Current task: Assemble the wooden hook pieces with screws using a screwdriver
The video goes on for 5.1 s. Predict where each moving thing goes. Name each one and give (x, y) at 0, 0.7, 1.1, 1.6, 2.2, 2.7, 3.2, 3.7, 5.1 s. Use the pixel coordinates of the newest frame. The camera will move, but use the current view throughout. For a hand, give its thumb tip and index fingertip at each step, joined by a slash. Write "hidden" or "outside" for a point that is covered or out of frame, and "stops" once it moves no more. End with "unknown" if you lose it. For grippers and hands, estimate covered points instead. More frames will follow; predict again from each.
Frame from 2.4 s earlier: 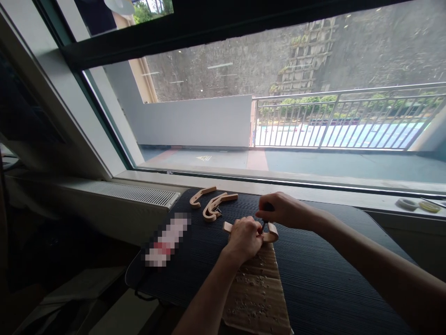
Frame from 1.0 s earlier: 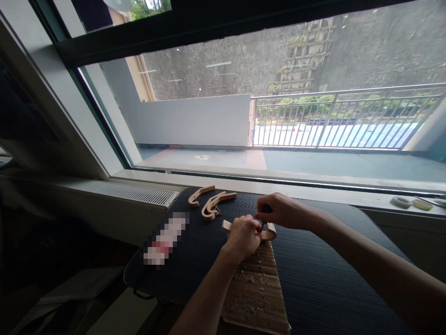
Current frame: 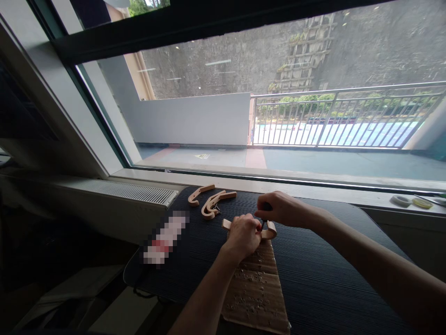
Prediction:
black-handled screwdriver: (266, 210) (262, 210) (265, 213) (265, 215) stops
left hand: (257, 231)/(260, 234) (263, 235)/(260, 236) (263, 235)/(259, 236) (263, 234)/(261, 235) (266, 234)/(260, 235) (267, 234)/(260, 235) (265, 234)/(260, 235) stops
right hand: (257, 215)/(264, 216) (259, 219)/(256, 215) (267, 211)/(265, 216) (267, 211)/(266, 217) (268, 214)/(263, 218) (266, 215)/(264, 219) (265, 217)/(266, 216) (266, 211)/(270, 217) (269, 219)/(264, 218)

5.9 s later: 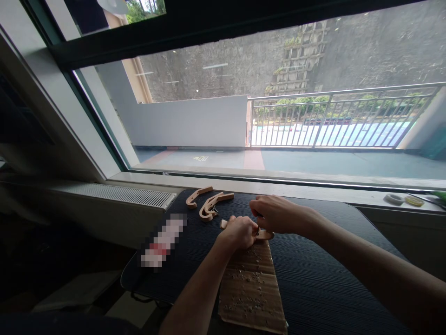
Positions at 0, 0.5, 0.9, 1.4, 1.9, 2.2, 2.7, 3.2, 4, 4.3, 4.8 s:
black-handled screwdriver: (259, 220) (258, 219) (258, 220) (257, 220) (257, 221) (259, 223) (259, 224) (258, 213) (256, 207) (248, 213) (246, 233)
curved wooden hook: (258, 234) (258, 234) (258, 235) (257, 236) (256, 234) (254, 233) (249, 235) (251, 224) (254, 222) (241, 233) (250, 273)
brown cardboard block: (251, 281) (251, 281) (251, 281) (251, 281) (251, 281) (251, 281) (256, 284) (252, 264) (253, 263) (258, 270) (281, 276)
left hand: (255, 236)/(255, 239) (256, 232)/(257, 233) (259, 235)/(258, 235) (258, 234)/(258, 235) (257, 235)/(256, 232) (262, 257)/(260, 238) outside/(274, 272) (265, 259)/(264, 240) (253, 230)/(251, 227) (249, 240)/(240, 230) (236, 265)/(241, 256)
right hand: (262, 217)/(258, 219) (259, 218)/(257, 217) (257, 223)/(257, 222) (260, 223)/(259, 222) (261, 218)/(259, 217) (261, 218)/(258, 218) (260, 220)/(257, 218) (257, 207)/(256, 207) (258, 210)/(248, 205) (251, 215)/(238, 208) (246, 239)/(238, 233)

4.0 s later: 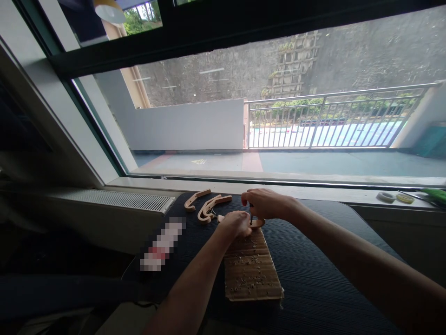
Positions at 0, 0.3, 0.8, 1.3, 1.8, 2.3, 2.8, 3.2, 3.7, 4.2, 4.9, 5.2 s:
black-handled screwdriver: (252, 208) (244, 214) (242, 234) (248, 238) (269, 250) (269, 257) hidden hidden hidden hidden hidden hidden
curved wooden hook: (251, 223) (238, 234) (247, 272) (257, 284) (280, 275) (275, 273) (270, 273) (270, 271) stops
brown cardboard block: (251, 263) (255, 268) (276, 269) (276, 269) (268, 247) (265, 247) stops
left hand: (250, 231)/(248, 228) (246, 241)/(237, 231) (233, 265)/(239, 257) (249, 282)/(245, 239) (262, 287)/(255, 261) (257, 280)/(255, 256) (261, 273)/(260, 273) (262, 271)/(261, 273) (260, 271)/(258, 278) (260, 270)/(260, 280) (264, 270)/(263, 278) (264, 269)/(264, 275)
right hand: (254, 211)/(244, 206) (247, 216)/(234, 210) (242, 239)/(235, 233) (248, 241)/(240, 234) (276, 249)/(267, 251) (275, 251)/(272, 257) (270, 263)/(269, 263) (274, 259)/(268, 262) (272, 258)/(265, 264) (270, 259)/(262, 261) (273, 255)/(271, 258) (274, 258)/(266, 260)

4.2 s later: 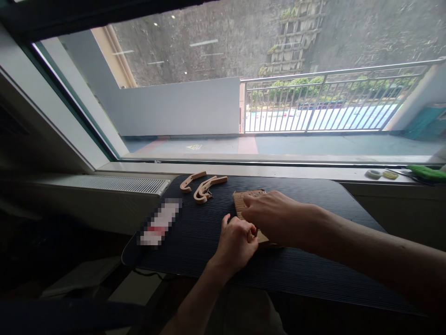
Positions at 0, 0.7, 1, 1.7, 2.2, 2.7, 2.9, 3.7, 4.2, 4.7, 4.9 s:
black-handled screwdriver: hidden hidden hidden (257, 224) (258, 224) (262, 220) (262, 225) (292, 217) (285, 215) (279, 216) (277, 216)
curved wooden hook: (262, 237) (263, 236) (264, 236) (264, 236) (265, 235) (268, 234) (266, 234) (271, 232) (269, 234) stops
left hand: (253, 238)/(252, 246) (257, 238)/(255, 244) (256, 237)/(256, 242) (258, 236)/(255, 242) (259, 236)/(255, 242) (257, 236)/(257, 241) (258, 236)/(257, 241) (258, 242)/(258, 238) (258, 237)/(258, 238) (258, 235)/(258, 236) (257, 234)/(257, 233)
right hand: (262, 226)/(255, 228) (265, 223)/(263, 226) (266, 225)/(259, 227) (267, 224)/(260, 228) (268, 221)/(264, 226) (270, 215)/(271, 221) (271, 216)/(273, 223) (293, 225)/(286, 222) (284, 222)/(283, 220) (277, 222)/(277, 221) (276, 222)/(275, 222)

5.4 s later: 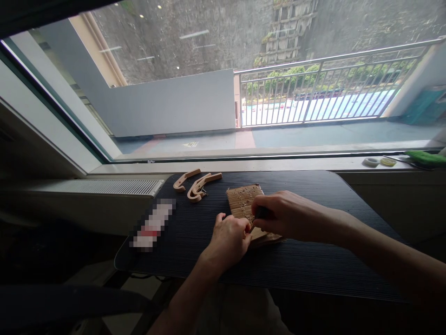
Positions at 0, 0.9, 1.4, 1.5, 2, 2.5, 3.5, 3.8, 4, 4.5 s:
black-handled screwdriver: (261, 214) (249, 217) (249, 214) (249, 214) (249, 213) (249, 212) (249, 214) (251, 211) (248, 213) (252, 212)
right hand: (258, 222)/(259, 221) (249, 221)/(250, 221) (251, 214)/(252, 216) (253, 216)/(251, 216) (251, 213)/(254, 215) (254, 210)/(255, 214) (261, 212)/(259, 219) (256, 207)/(257, 209) (259, 212)/(254, 213) (257, 211)/(258, 209)

